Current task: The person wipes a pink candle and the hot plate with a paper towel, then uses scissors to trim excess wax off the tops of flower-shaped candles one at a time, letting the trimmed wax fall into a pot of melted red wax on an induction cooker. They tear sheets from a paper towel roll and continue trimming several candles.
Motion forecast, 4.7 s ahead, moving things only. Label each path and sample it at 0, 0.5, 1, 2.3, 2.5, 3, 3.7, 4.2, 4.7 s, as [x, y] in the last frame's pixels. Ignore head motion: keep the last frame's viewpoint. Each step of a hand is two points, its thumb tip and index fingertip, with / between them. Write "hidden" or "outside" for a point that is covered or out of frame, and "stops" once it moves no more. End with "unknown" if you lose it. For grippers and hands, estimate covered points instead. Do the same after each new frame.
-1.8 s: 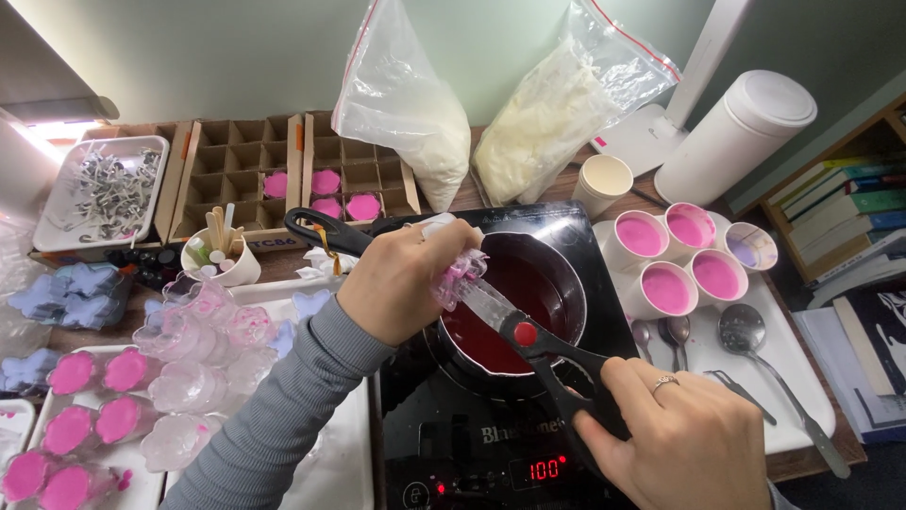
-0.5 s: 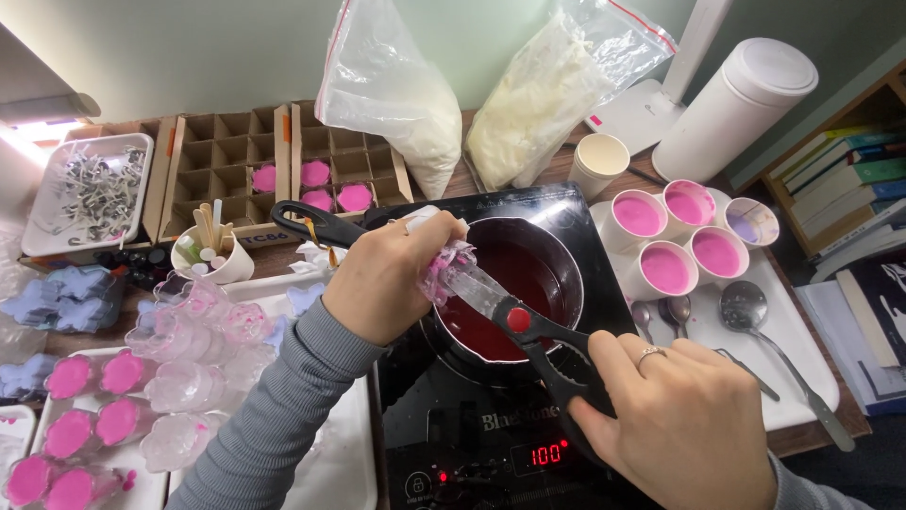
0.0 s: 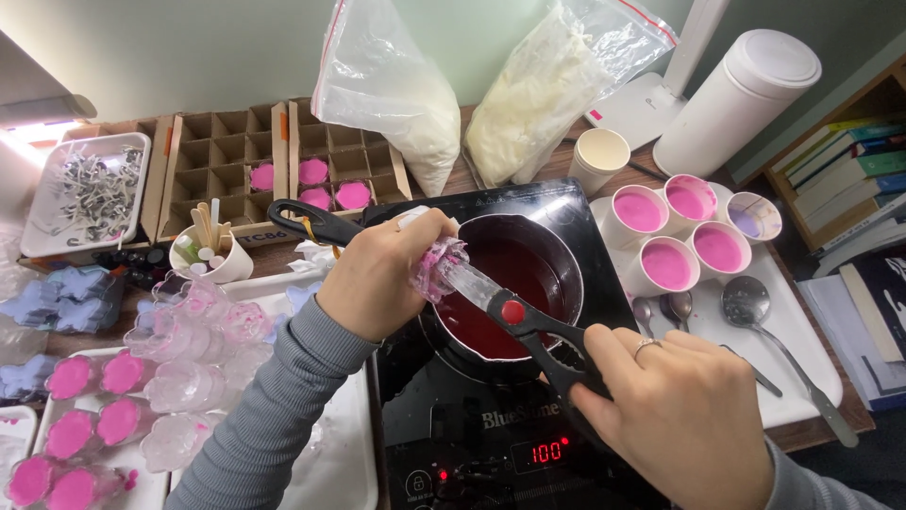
clear flower-shaped candle cup with pink wax residue: [437, 268] [437, 269] [431, 264] [454, 282] [448, 281] stops
crumpled white paper towel: [412, 217] [409, 218] [398, 215] [426, 237] [418, 232] [414, 233] [418, 232] [408, 229] [420, 234]
left hand: [443, 266]/[447, 230] [434, 261]/[442, 228] [434, 268]/[437, 223] [438, 275]/[466, 222] [443, 283]/[460, 228] [447, 288]/[461, 239] [464, 292]/[460, 239] [462, 276]/[457, 234] [457, 291]/[464, 246]
right hand: [575, 392]/[616, 371] [583, 390]/[626, 365] [576, 394]/[614, 372] [592, 407]/[626, 370] [591, 407]/[626, 376] [591, 401]/[622, 374] [608, 393]/[638, 366] [591, 386]/[630, 364] [600, 387]/[633, 354]

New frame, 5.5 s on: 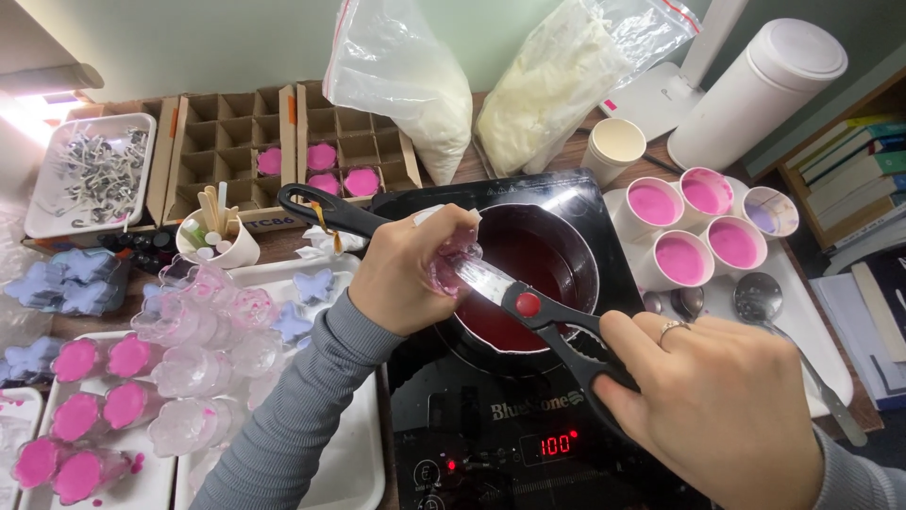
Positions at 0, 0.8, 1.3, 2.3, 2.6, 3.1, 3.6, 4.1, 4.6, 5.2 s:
black scissors with red pivot: [541, 313] [551, 313] [531, 317] [531, 306] [548, 311] [563, 312] [568, 303] [573, 303] [561, 296] [570, 302]
clear flower-shaped candle cup with pink wax residue: [452, 265] [452, 262] [449, 257] [449, 258] [450, 255] [453, 260] [453, 257] [456, 257] [461, 253] [488, 256]
crumpled white paper towel: [426, 215] [425, 209] [415, 211] [416, 210] [419, 208] hidden hidden hidden [451, 196] [489, 199]
left hand: [465, 272]/[471, 224] [467, 268]/[473, 218] [468, 263]/[465, 215] [477, 266]/[466, 218] [477, 268]/[466, 217] [475, 276]/[466, 226] [481, 282]/[462, 229] [485, 283]/[461, 228] [468, 235]/[460, 212] [504, 240]/[486, 225]
right hand: [601, 385]/[637, 355] [612, 382]/[649, 349] [587, 385]/[624, 362] [591, 366]/[633, 346] [604, 374]/[654, 350] [618, 372]/[672, 350] [620, 368]/[683, 349] [618, 367]/[679, 342] [616, 353]/[665, 336] [596, 355]/[657, 340]

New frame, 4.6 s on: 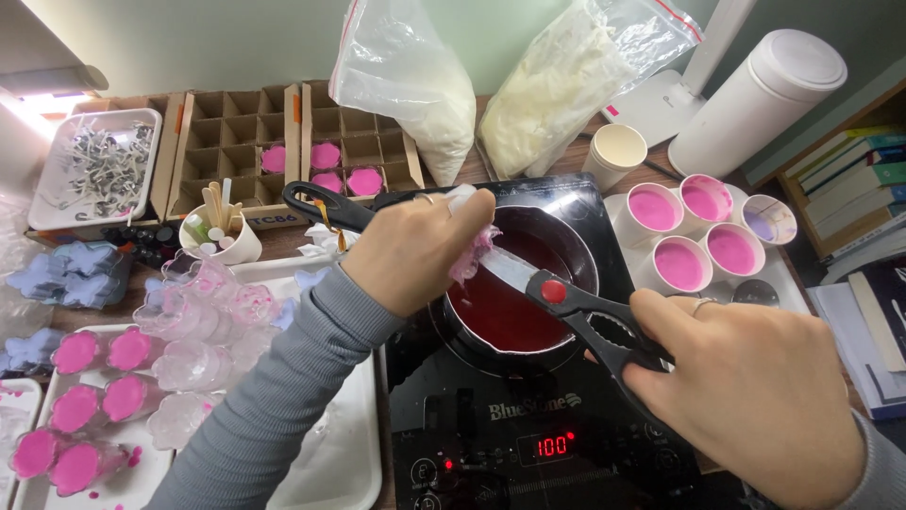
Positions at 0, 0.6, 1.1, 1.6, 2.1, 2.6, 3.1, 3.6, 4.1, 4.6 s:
black scissors with red pivot: [566, 300] [574, 306] [592, 306] [578, 306] [582, 320] [578, 315] [582, 310] [580, 320] [585, 312] [589, 320]
clear flower-shaped candle cup with pink wax residue: [469, 254] [495, 258] [504, 261] [512, 263] [501, 264] [492, 260] [494, 255] [491, 260] stops
crumpled white paper towel: [460, 197] [498, 202] [507, 207] [505, 208] [492, 209] [479, 204] [475, 206] [476, 208] [488, 219] [485, 218]
left hand: [475, 236]/[469, 213] [511, 242]/[493, 226] [504, 236]/[490, 239] [508, 248]/[491, 242] [492, 238]/[484, 237] [482, 241]/[491, 211] [485, 288]/[514, 214] [483, 288]/[523, 225] [469, 261]/[525, 231] [476, 257]/[522, 232]
right hand: [620, 358]/[669, 343] [600, 360]/[661, 346] [613, 360]/[677, 354] [600, 364]/[665, 355] [594, 375]/[660, 360] [594, 374]/[662, 362] [592, 367]/[665, 357] [593, 377]/[666, 358] [617, 365]/[672, 347] [620, 366]/[670, 345]

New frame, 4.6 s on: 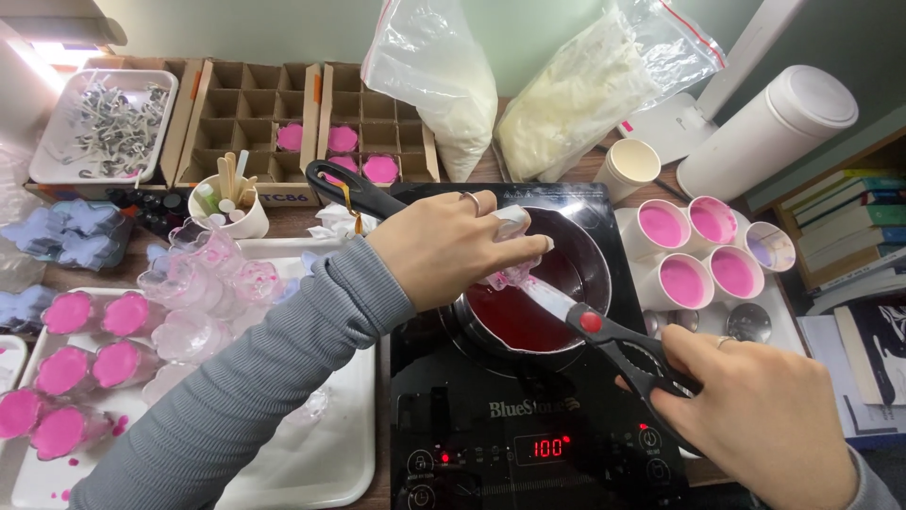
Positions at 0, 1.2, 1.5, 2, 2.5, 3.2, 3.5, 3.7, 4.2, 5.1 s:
black scissors with red pivot: [602, 330] [616, 313] [615, 317] [611, 322] [616, 322] [601, 319] [597, 330] [611, 336] [603, 325] [609, 339]
clear flower-shaped candle cup with pink wax residue: [510, 268] [513, 264] [509, 259] [504, 259] [504, 259] [508, 261] [508, 258] [502, 251] [503, 251] [516, 246]
right hand: [630, 378]/[680, 362] [646, 373]/[699, 367] [645, 375]/[699, 368] [656, 377]/[701, 376] [647, 380]/[708, 374] [620, 379]/[696, 375] [620, 395]/[686, 388] [631, 398]/[703, 392] [624, 392]/[689, 382] [629, 390]/[688, 378]

